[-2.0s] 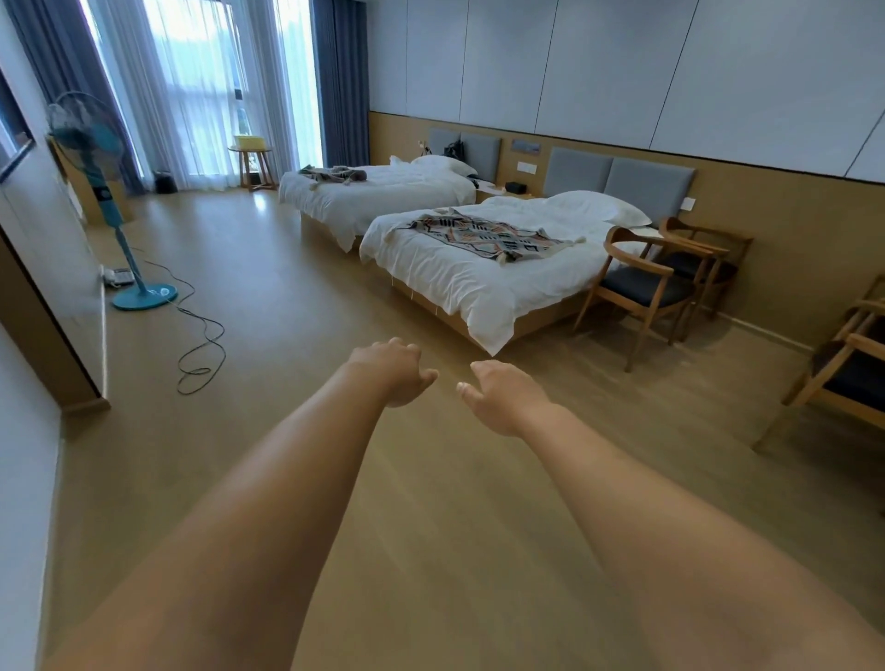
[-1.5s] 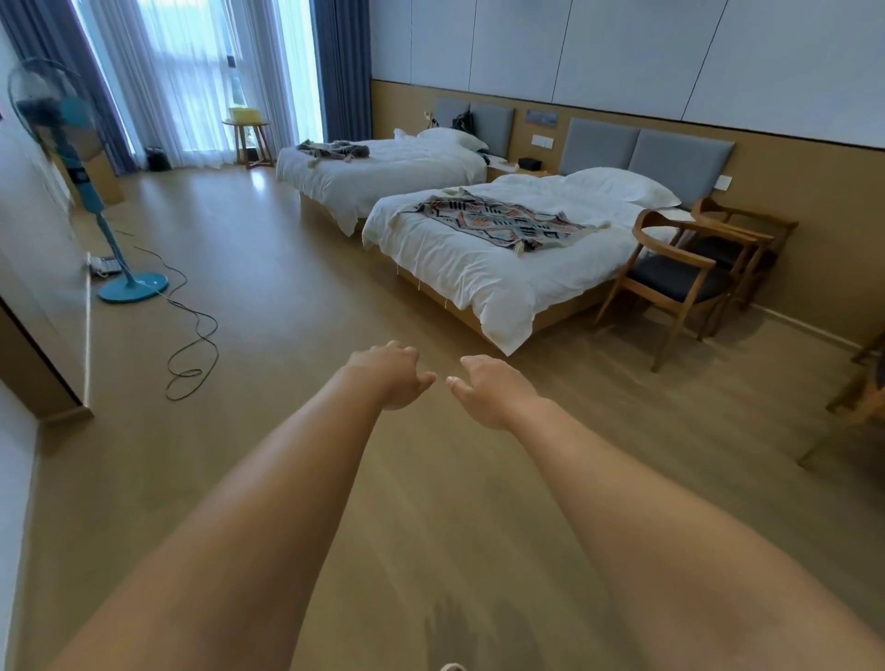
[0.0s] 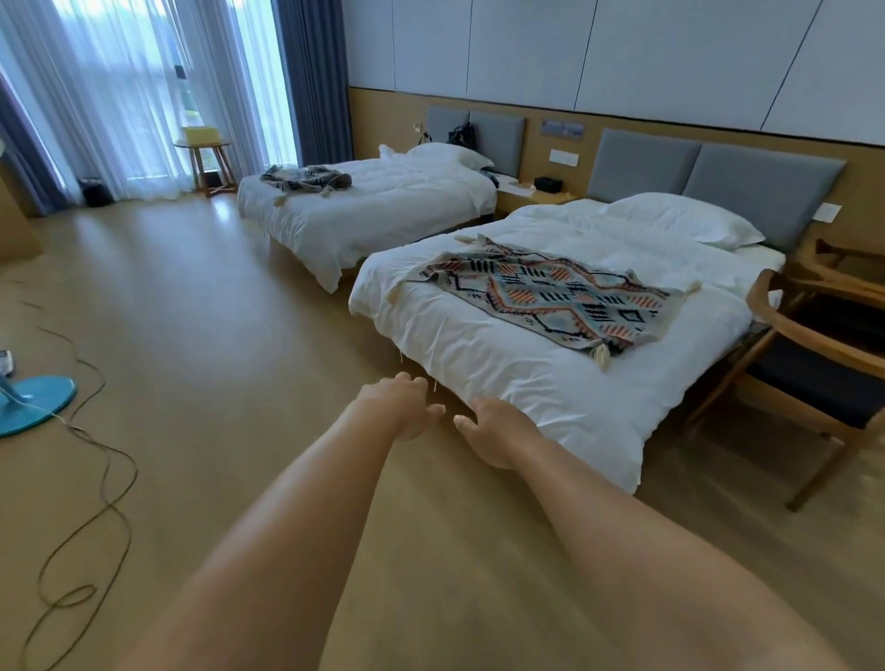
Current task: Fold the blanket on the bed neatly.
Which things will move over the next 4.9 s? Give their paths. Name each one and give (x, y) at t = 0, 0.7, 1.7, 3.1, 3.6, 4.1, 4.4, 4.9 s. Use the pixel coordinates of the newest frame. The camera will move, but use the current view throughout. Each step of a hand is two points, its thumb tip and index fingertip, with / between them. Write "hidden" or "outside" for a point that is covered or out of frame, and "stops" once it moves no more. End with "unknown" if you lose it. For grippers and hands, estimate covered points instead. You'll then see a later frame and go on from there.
patterned knit blanket with tassels: (553, 295) (553, 295) (553, 295) (553, 295) (517, 294) (505, 246) (499, 258) (491, 241)
left hand: (443, 403)/(421, 382) (408, 263)/(398, 260) (419, 199)/(416, 199) (464, 232)/(473, 227) (477, 237)/(477, 238) (499, 203)/(499, 204) (493, 232)/(493, 227) (476, 227)/(473, 231)
right hand: (456, 412)/(467, 398) (419, 269)/(427, 268) (429, 208)/(435, 215) (465, 239)/(473, 245) (473, 245)/(471, 246) (477, 213)/(475, 211) (471, 233)/(472, 235) (463, 232)/(470, 236)

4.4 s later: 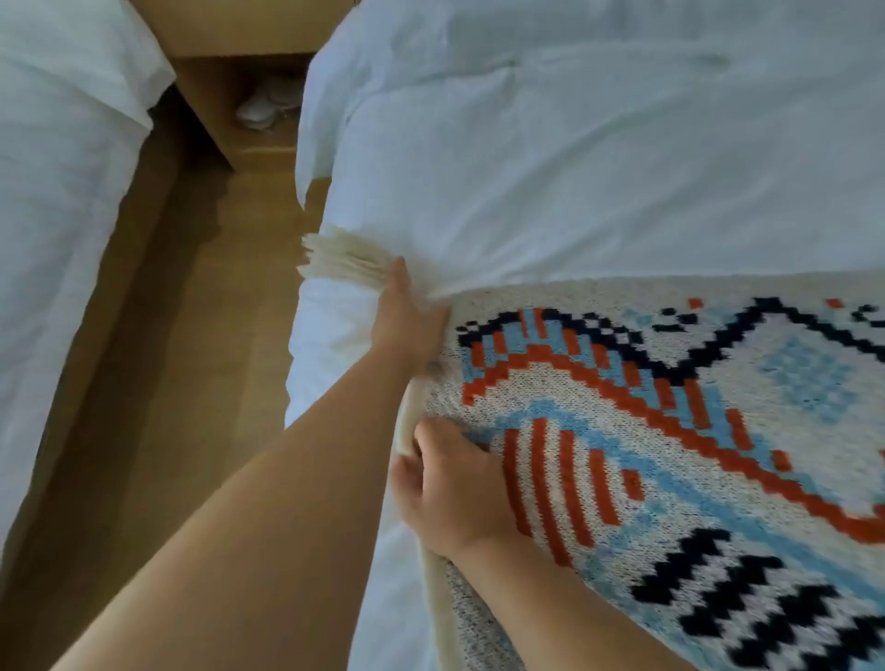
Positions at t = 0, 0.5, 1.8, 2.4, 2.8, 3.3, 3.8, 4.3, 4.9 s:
patterned knit blanket with tassels: (705, 512) (831, 648) outside outside outside outside outside stops
left hand: (444, 303)/(395, 258) (387, 390)/(351, 372) outside outside outside outside outside unknown
right hand: (400, 455)/(420, 463) (388, 531)/(406, 467) outside unknown

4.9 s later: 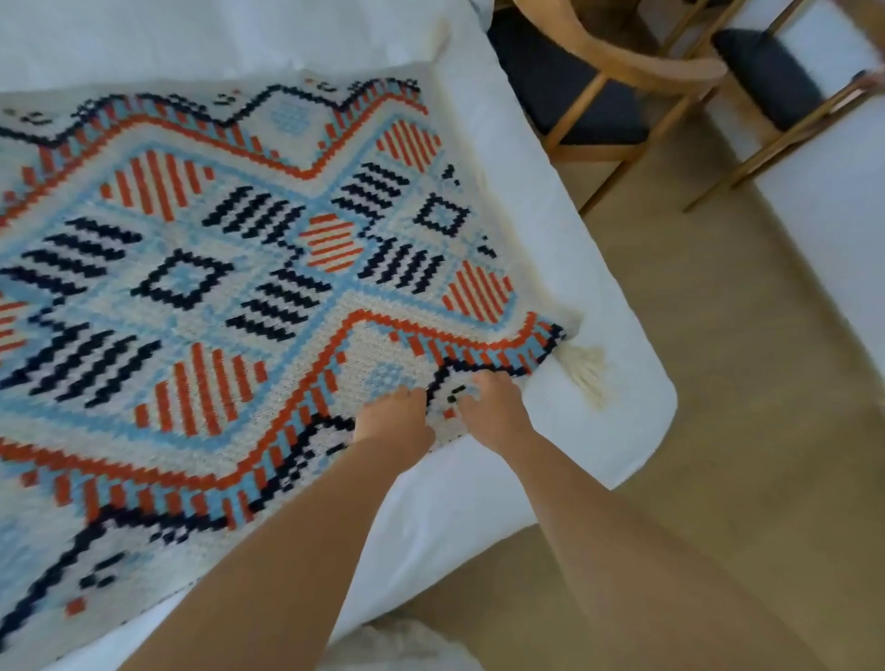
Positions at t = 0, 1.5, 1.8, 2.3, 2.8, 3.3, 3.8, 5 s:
patterned knit blanket with tassels: (207, 284) (314, 288) (299, 291) (223, 296) (155, 298) (116, 317) (53, 331) outside
left hand: (426, 416)/(418, 398) (557, 437)/(549, 423) (584, 395)/(566, 405) (531, 403)/(532, 399) (320, 495)/(319, 502) outside outside outside
right hand: (463, 392)/(471, 381) (635, 418)/(640, 415) (589, 361)/(607, 362) (531, 354)/(529, 362) (352, 391)/(357, 410) outside outside outside

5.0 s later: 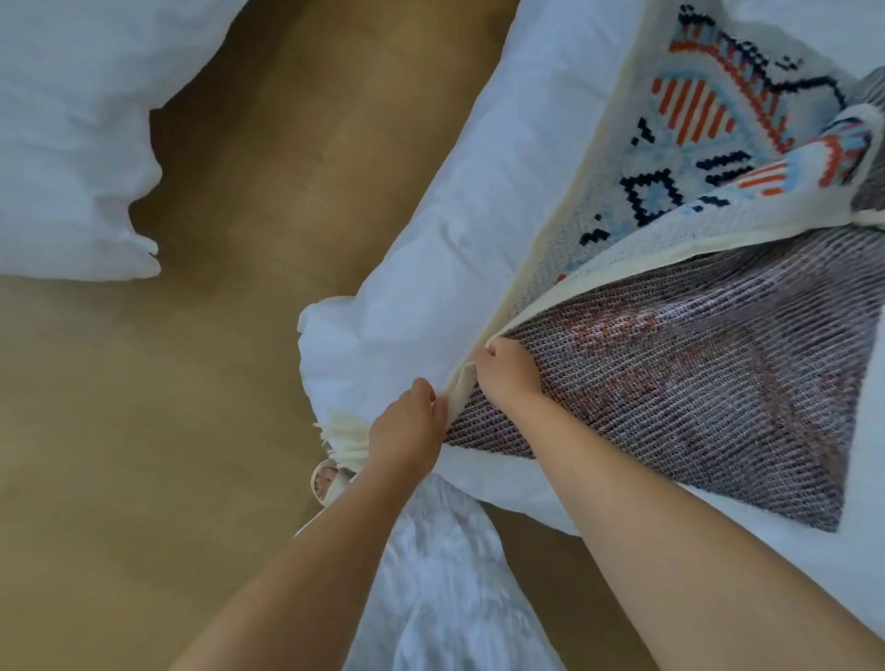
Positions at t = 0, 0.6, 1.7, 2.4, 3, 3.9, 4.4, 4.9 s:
patterned knit blanket with tassels: (705, 277) (714, 320) (709, 264) (700, 262) (707, 277) (728, 238) (732, 193) (731, 154)
left hand: (442, 390)/(428, 397) (455, 283)/(468, 275) (544, 158)/(565, 178) (781, 144)/(788, 159) (788, 96)/(775, 95) (687, 3)/(699, 18) outside outside
right hand: (480, 343)/(487, 368) (458, 340)/(469, 355) (593, 240)/(587, 238) (789, 176)/(792, 182) (718, 68)/(704, 64) outside/(667, 14) outside outside

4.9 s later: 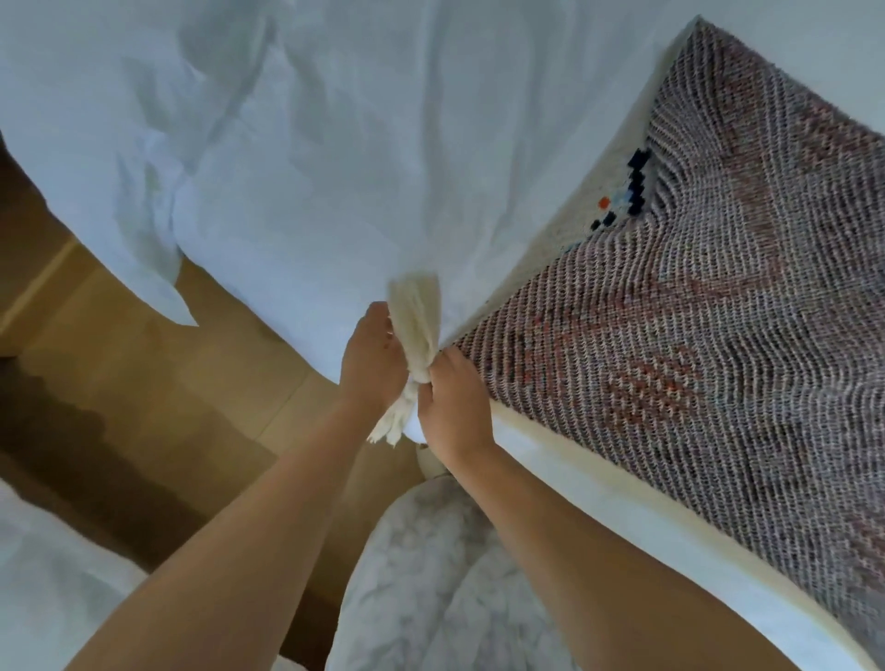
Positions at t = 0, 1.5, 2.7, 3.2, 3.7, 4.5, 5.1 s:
patterned knit blanket with tassels: (747, 332) (766, 329) (770, 346) (770, 346) (770, 346) (834, 381) (823, 363)
left hand: (394, 334)/(405, 333) (597, 240)/(578, 247) (482, 339)/(464, 323) (647, 379)/(634, 344) outside outside outside
right hand: (429, 375)/(420, 369) (638, 156)/(681, 174) (495, 413)/(500, 375) (728, 430)/(716, 398) outside outside outside

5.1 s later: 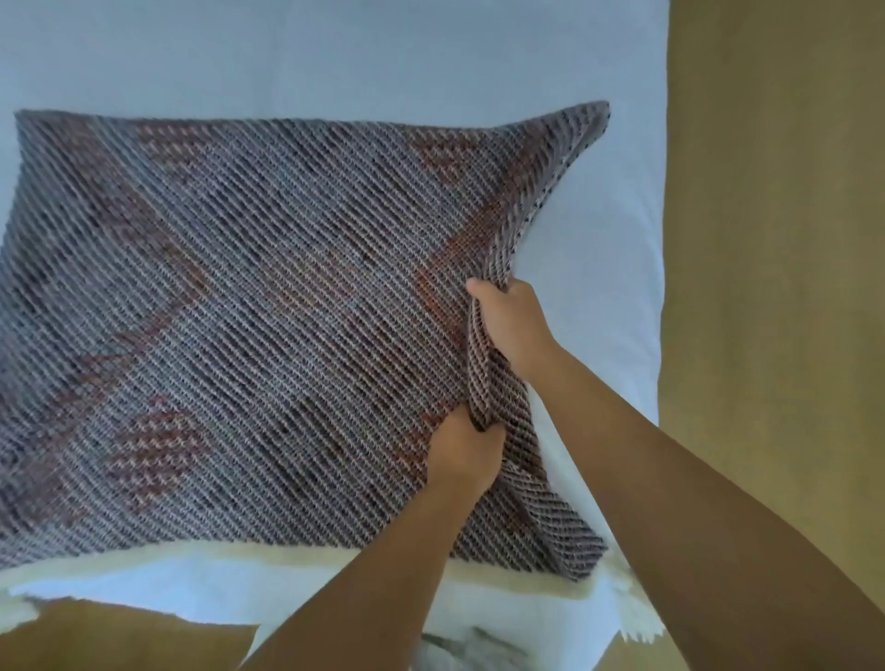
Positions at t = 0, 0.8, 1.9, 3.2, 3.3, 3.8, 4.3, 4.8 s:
patterned knit blanket with tassels: (277, 339) (131, 353) (97, 332) (127, 313) (152, 307) (132, 312) (145, 290) (176, 291)
left hand: (498, 418)/(493, 417) outside/(12, 414) (24, 573)/(6, 575) outside outside (27, 232)/(5, 185) (118, 113)/(102, 119) (137, 118)/(109, 120)
right hand: (459, 269)/(462, 287) outside/(22, 283) outside (19, 400)/(30, 404) (32, 381)/(43, 382) (107, 250)/(132, 224) (166, 135)/(211, 144) (246, 141)/(310, 145)

